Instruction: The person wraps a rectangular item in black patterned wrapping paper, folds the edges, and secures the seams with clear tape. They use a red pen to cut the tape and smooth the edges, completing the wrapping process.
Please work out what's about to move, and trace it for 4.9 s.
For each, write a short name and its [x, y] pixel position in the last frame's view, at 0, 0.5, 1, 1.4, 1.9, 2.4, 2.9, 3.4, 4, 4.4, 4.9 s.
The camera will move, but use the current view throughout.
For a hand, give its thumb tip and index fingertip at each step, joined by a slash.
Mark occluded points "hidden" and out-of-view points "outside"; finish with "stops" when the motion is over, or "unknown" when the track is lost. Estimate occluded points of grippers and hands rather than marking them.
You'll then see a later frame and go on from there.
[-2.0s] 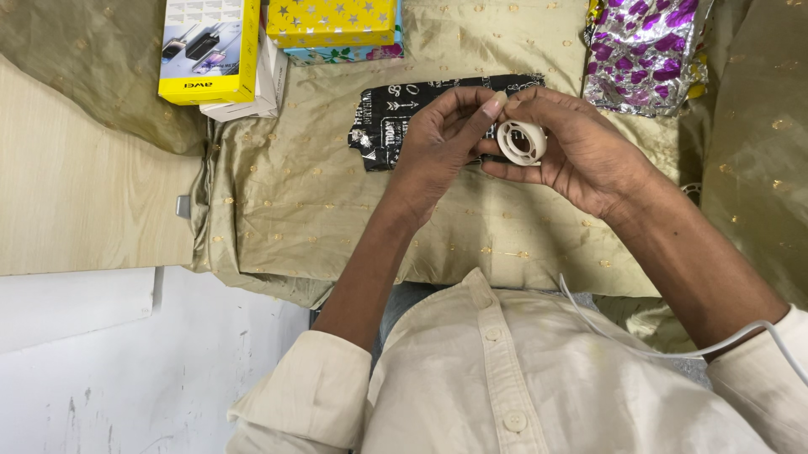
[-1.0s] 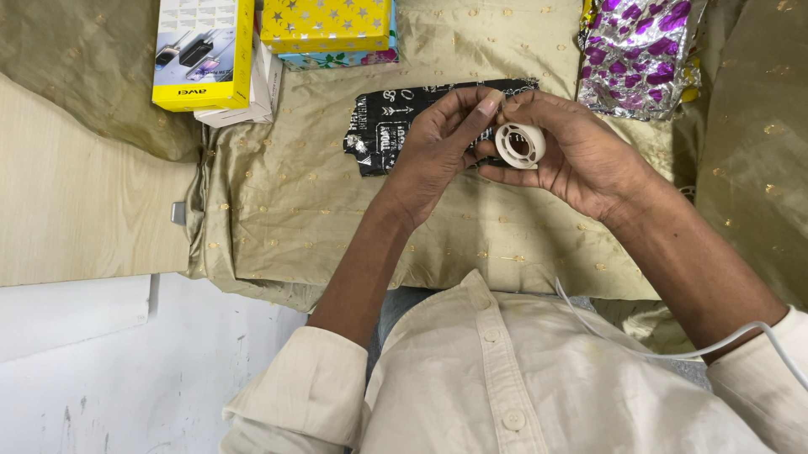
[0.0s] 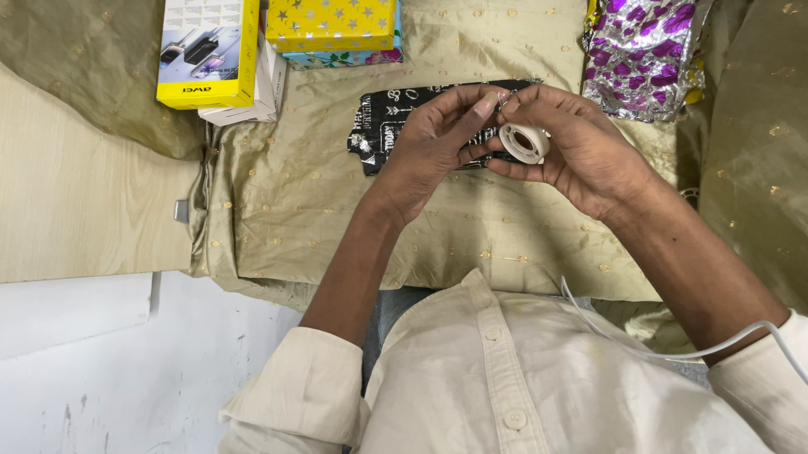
roll of clear tape with white core: [524, 143] [525, 143] [529, 142] [512, 148] [513, 149] [521, 151] [498, 162] [506, 159] [487, 141] [489, 141] [469, 133]
left hand: [487, 104]/[504, 100] [489, 106]/[500, 105] [497, 106]/[502, 103] [479, 87]/[480, 93] [499, 104]/[488, 91] [510, 111]/[483, 85] [494, 106]/[475, 91] [494, 100]/[503, 102] [481, 108]/[487, 108] [486, 123]/[493, 104] [485, 141]/[477, 102]
right hand: [520, 105]/[506, 116] [518, 106]/[504, 118] [506, 112]/[504, 121] [497, 117]/[492, 129] [501, 136]/[493, 125] [513, 130]/[509, 134] [498, 135]/[489, 136] [495, 135]/[491, 138] [487, 139]/[493, 127] [491, 139]/[518, 108] [594, 157]/[604, 138]

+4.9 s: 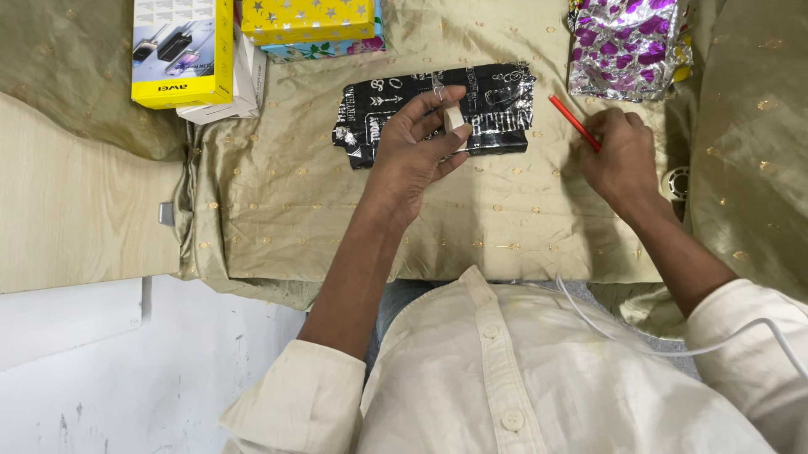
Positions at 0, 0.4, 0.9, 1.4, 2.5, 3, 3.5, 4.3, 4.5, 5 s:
roll of clear tape with white core: [454, 126] [456, 124] [457, 121] [457, 119] [444, 125] [477, 97] [495, 85] [506, 114] [509, 123] [489, 129]
red pen: [576, 124] [579, 92] [533, 131] [514, 141] [491, 144] [526, 140] [593, 63] [596, 60] [589, 62] [576, 81]
left hand: [471, 134]/[462, 94] [475, 134]/[472, 88] [477, 127]/[479, 82] [483, 123]/[486, 82] [463, 130]/[468, 97] [493, 106]/[448, 38] [495, 85]/[496, 63] [517, 94]/[516, 88] [513, 94]/[511, 97] [503, 87]/[497, 94]
right hand: [583, 144]/[592, 124] [580, 126]/[582, 115] [498, 113]/[508, 103] [485, 125]/[494, 114] [469, 139]/[466, 126] [508, 131]/[508, 120] [536, 53]/[518, 55] [524, 54]/[531, 70] [523, 61]/[527, 70] [515, 72]/[506, 74]

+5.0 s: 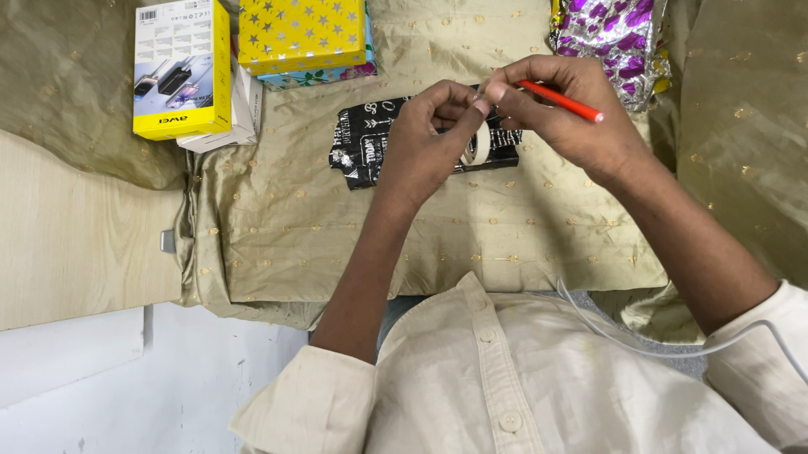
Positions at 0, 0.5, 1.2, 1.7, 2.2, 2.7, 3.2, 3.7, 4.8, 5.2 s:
roll of clear tape with white core: [476, 144] [467, 143] [472, 146] [477, 147] [474, 149] [480, 149] [472, 150] [474, 64] [474, 92] [481, 70]
red pen: [552, 97] [534, 126] [519, 142] [533, 147] [529, 153] [527, 152] [520, 155] [565, 134] [569, 123] [569, 123]
left hand: [487, 104]/[482, 111] [465, 95]/[460, 99] [460, 96]/[453, 102] [462, 99]/[462, 107] [459, 93]/[459, 107] [464, 93]/[462, 105] [475, 105]/[466, 111] [463, 51]/[462, 43] [440, 13]/outside [448, 17]/outside
right hand: [497, 90]/[489, 92] [523, 98]/[501, 93] [504, 117]/[490, 118] [510, 133]/[510, 128] [503, 137]/[505, 134] [505, 134]/[507, 130] [491, 145]/[491, 144] [544, 124]/[548, 114] [469, 97]/[464, 89] [500, 68]/[496, 62]

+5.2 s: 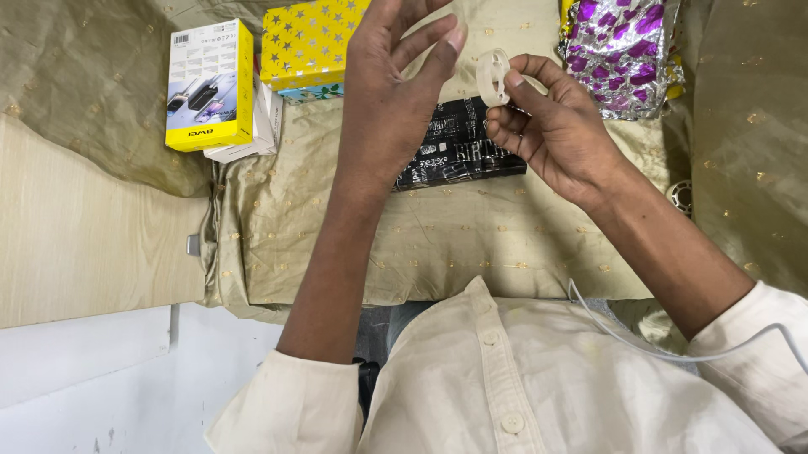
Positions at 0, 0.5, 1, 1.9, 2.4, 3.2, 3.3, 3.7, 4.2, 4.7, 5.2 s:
roll of clear tape with white core: [494, 78] [494, 78] [493, 81] [486, 113] [507, 135] [513, 152] [516, 155] [519, 166] [533, 175] [539, 170] [534, 213]
left hand: [461, 29]/outside [485, 52]/outside [508, 95]/[460, 8] [421, 34]/[429, 47] [368, 136]/[355, 121] [343, 167]/[347, 159] [348, 164]/[352, 156] [357, 176]/[356, 177] [278, 265]/[273, 234] [293, 294]/[282, 314] [444, 155]/[401, 109]
right hand: [513, 76]/[508, 70] [515, 58]/[497, 49] [511, 46]/[488, 52] [478, 92]/[472, 95] [496, 115]/[496, 118] [506, 131]/[508, 136] [509, 132]/[509, 138] [513, 144]/[511, 151] [528, 156]/[528, 158] [536, 153]/[537, 154] [538, 187]/[519, 188]

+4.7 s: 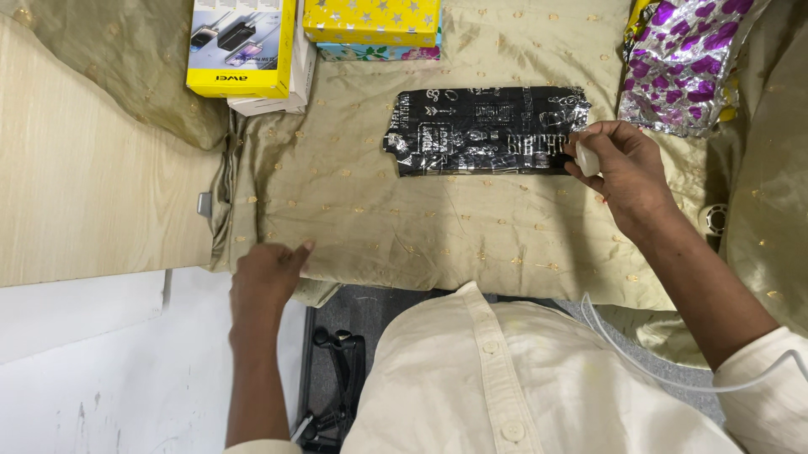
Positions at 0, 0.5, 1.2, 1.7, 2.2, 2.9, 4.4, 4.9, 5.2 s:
roll of clear tape with white core: [587, 156] [570, 201] [582, 140] [572, 131] [578, 91] [621, 37] [611, 50] [610, 40] [608, 36]
box wrapped in black patterned paper: [486, 131] [502, 121] [517, 131] [514, 101] [507, 138] [541, 65] [541, 60] [551, 56] [549, 55]
left hand: [311, 253]/[296, 273] [494, 127]/[455, 71] [510, 122]/[458, 112] [503, 49]/[465, 62] [488, 61]/[490, 89] [514, 13]/[502, 14] [493, 38]/[469, 17] [496, 28]/outside [504, 27]/outside
right hand: [588, 137]/[588, 139] [580, 174]/[558, 174] [539, 139]/[577, 130] [531, 126]/[569, 118] [537, 86]/[570, 75] [583, 24]/[622, 26] [569, 42]/[617, 34] [572, 35]/[624, 16] [577, 35]/[618, 14]

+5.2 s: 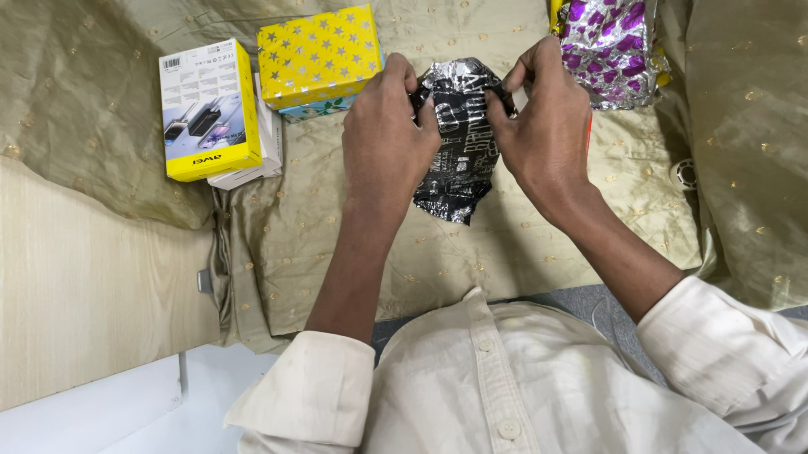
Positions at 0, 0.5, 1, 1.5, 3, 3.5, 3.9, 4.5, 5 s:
roll of clear tape with white core: [520, 96] [522, 101] [524, 92] [518, 77] [527, 139] [520, 132] [526, 84] [512, 142] [517, 152]
box wrapped in black patterned paper: [457, 139] [457, 140] [454, 147] [454, 156] [450, 155] [449, 120] [450, 169] stops
left hand: [424, 105]/[408, 87] [441, 103]/[427, 96] [431, 118]/[412, 69] [425, 113]/[433, 90] [432, 138]/[434, 118] [436, 135]/[433, 120] [432, 111]/[426, 102] [437, 153]/[425, 129] [456, 138]/[417, 121]
right hand: [495, 97]/[521, 79] [490, 94]/[524, 81] [489, 101]/[524, 73] [484, 104]/[510, 75] [494, 126]/[516, 135] [489, 122]/[512, 125] [489, 94]/[517, 89] [489, 128]/[505, 136] [487, 133]/[506, 143]

